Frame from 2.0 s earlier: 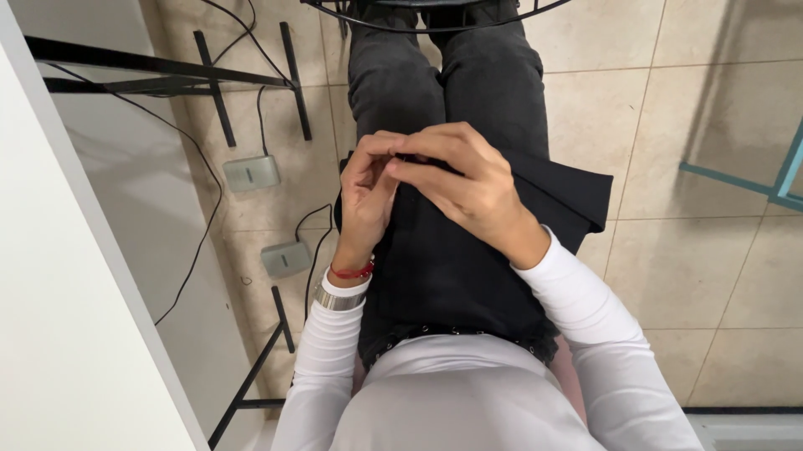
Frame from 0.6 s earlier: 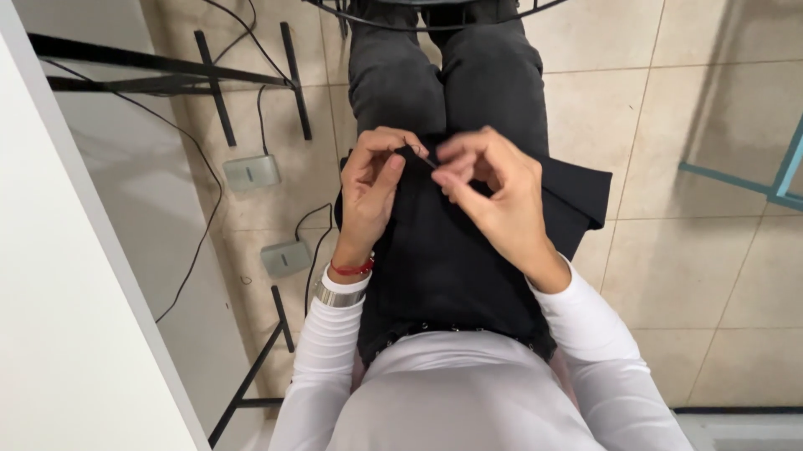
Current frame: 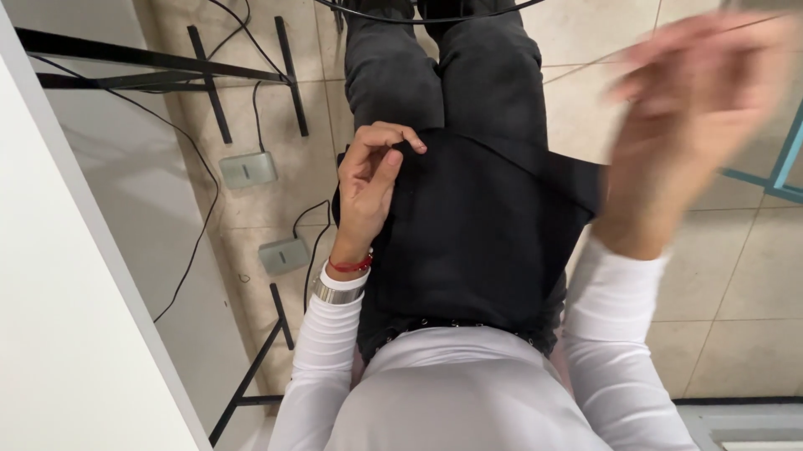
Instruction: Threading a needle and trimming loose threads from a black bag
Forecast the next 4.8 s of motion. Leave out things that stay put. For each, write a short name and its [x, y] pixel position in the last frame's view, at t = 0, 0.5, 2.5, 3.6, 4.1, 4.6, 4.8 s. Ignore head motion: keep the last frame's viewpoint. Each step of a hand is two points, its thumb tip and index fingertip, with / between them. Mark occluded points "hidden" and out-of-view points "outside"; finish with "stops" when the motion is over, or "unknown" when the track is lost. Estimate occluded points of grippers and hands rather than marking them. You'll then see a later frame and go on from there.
black sewing thread: [577, 69] [591, 80] [634, 206] [596, 87] [608, 142] [619, 194] hidden
left hand: [396, 150]/[403, 148] [402, 149]/[411, 148] [398, 150]/[405, 148] [393, 153]/[401, 153] [394, 160]/[403, 164] [368, 152]/[377, 150] [376, 143]/[374, 116]
right hand: [707, 34]/[707, 45] [778, 14]/[744, 11] [733, 227]/[730, 224] outside unknown

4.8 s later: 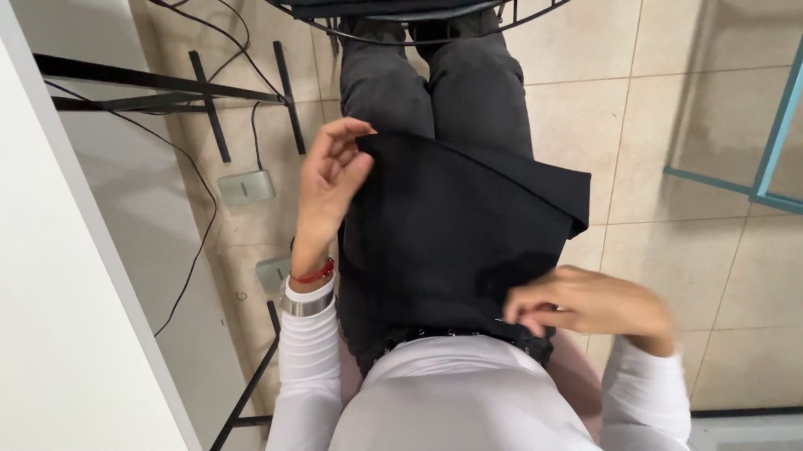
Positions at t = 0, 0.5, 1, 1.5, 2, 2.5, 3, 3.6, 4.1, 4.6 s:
black fabric tote bag: [454, 228] [446, 233] [445, 231] [451, 231] [456, 233] [455, 237] [449, 238] [449, 236] [450, 235] [448, 245]
large silver scissors: hidden hidden hidden [479, 81] [492, 75] [454, 176] [432, 151] [422, 138] [420, 132] [485, 116]
sewing needle: [504, 321] [467, 279] stops
left hand: [368, 153]/[366, 128] [374, 134]/[369, 139] [320, 116]/[318, 98] [363, 126]/[378, 126] [343, 72]/[358, 39] [368, 135]/[389, 131] [377, 122]/[381, 124] [374, 117]/[375, 120] [368, 117]/[373, 127] [370, 113]/[358, 113]

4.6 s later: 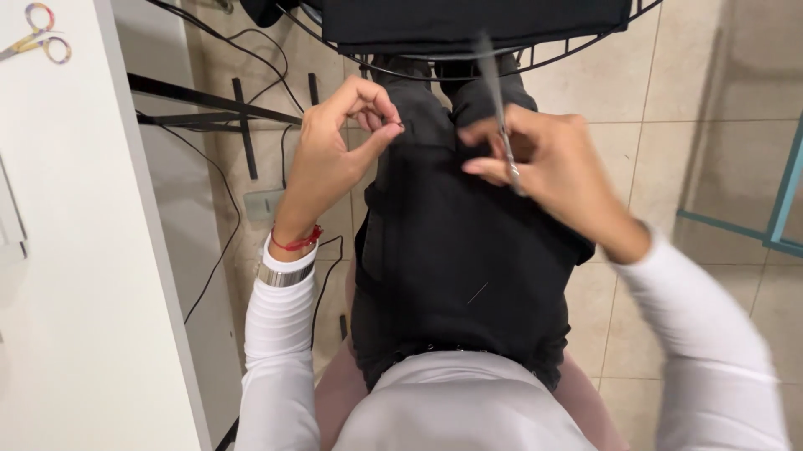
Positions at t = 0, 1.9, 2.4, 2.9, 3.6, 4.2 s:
black fabric tote bag: [464, 248] [458, 261] [436, 214] [465, 213] [520, 119] outside
large silver scissors: [503, 132] [621, 177] [595, 206] [612, 203] [622, 54] outside
black sewing thread: [406, 128] [52, 344] [40, 375] [29, 405] stops
left hand: [401, 122]/[392, 121] [11, 417]/[90, 402] unknown
right hand: [463, 170]/[493, 161] [568, 191]/[580, 179] [557, 214]/[580, 189] [584, 218]/[599, 204] outside outside

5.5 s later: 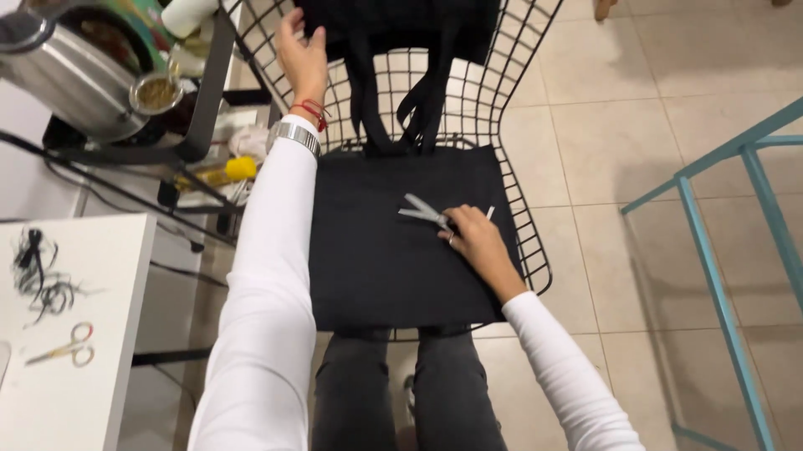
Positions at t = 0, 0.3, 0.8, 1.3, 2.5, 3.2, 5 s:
black fabric tote bag: [401, 25] [394, 20] [405, 107] [426, 272] [435, 279] [352, 380] [395, 390]
large silver scissors: [442, 220] [433, 225] [487, 235] [589, 254] [657, 315] [542, 422] [435, 431]
left hand: [318, 28]/[295, 8] [320, 23]/[298, 28] unknown
right hand: [438, 233]/[444, 216] [434, 239]/[438, 219] [467, 227]/[482, 226] [569, 266]/[561, 259] [619, 258]/[667, 286] [508, 407]/[524, 423] outside

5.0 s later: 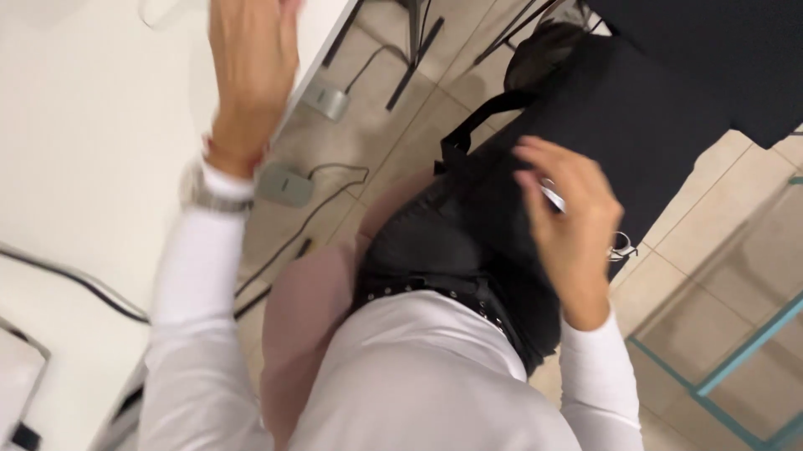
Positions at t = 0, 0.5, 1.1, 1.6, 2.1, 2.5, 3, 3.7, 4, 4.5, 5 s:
sewing needle: hidden hidden [659, 303] [626, 298] [620, 300] [623, 297] [621, 297] [617, 290] [743, 336] outside [581, 279]
black sewing thread: [151, 19] [498, 238] [688, 313] [664, 305] [654, 303] [651, 307] [649, 307] [645, 294] [720, 325] [718, 301] [588, 284]
left hand: outside [491, 230]/[493, 230] [676, 306]/[674, 312] [651, 291]/[659, 290] [628, 284]/[645, 288] [631, 299]/[638, 299] [637, 292]/[644, 298] [608, 274]/[613, 280] [563, 252]/[564, 256] [556, 244]/[549, 252] [565, 280]/[564, 281]
right hand: [524, 169]/[518, 151] [485, 238]/[493, 226] [641, 305]/[647, 300] [628, 304]/[632, 302] [625, 305]/[628, 301] [626, 301]/[631, 298] [606, 290]/[609, 290] [617, 292]/[619, 288] [749, 331]/[751, 337] outside [602, 262]/[589, 265]

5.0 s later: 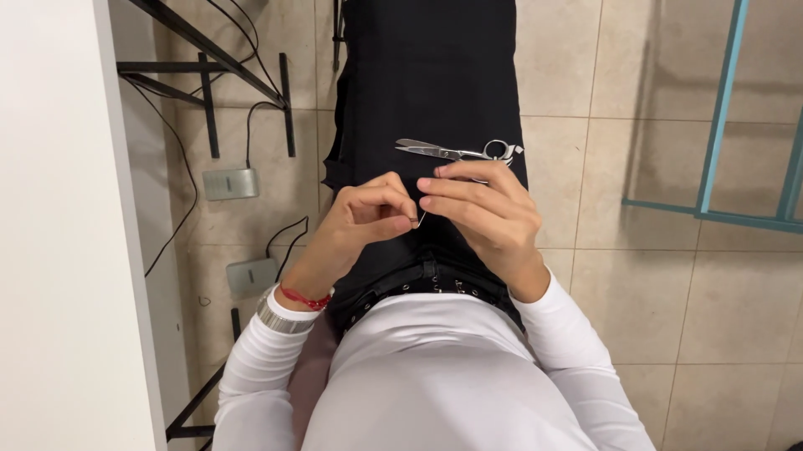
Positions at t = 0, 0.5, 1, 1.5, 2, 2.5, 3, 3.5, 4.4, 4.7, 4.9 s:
sewing needle: [422, 218] [423, 221] [412, 246] [413, 243] [427, 227] [430, 217] [423, 245] hidden hidden hidden hidden
black sewing thread: [415, 223] [418, 228] [414, 227] [419, 226] [422, 231] [423, 233] [423, 231] [455, 203] [413, 185] stops
left hand: [416, 226]/[422, 225] [423, 232]/[426, 233] [416, 228]/[421, 234] [420, 229]/[422, 232] [423, 236]/[428, 237] [424, 237]/[429, 238] [424, 236]/[429, 237] [396, 175]/[397, 183] [399, 179]/[405, 184] [407, 180]/[405, 186] [412, 185]/[408, 191]
right hand: [430, 192]/[420, 203] [432, 193]/[418, 202] [428, 216]/[414, 224] [427, 204]/[422, 212] [436, 200]/[432, 211] [440, 184]/[433, 200] [427, 208]/[415, 213] [608, 254]/[580, 243] [412, 188]/[415, 184] [416, 186]/[416, 182] [419, 186]/[420, 182]

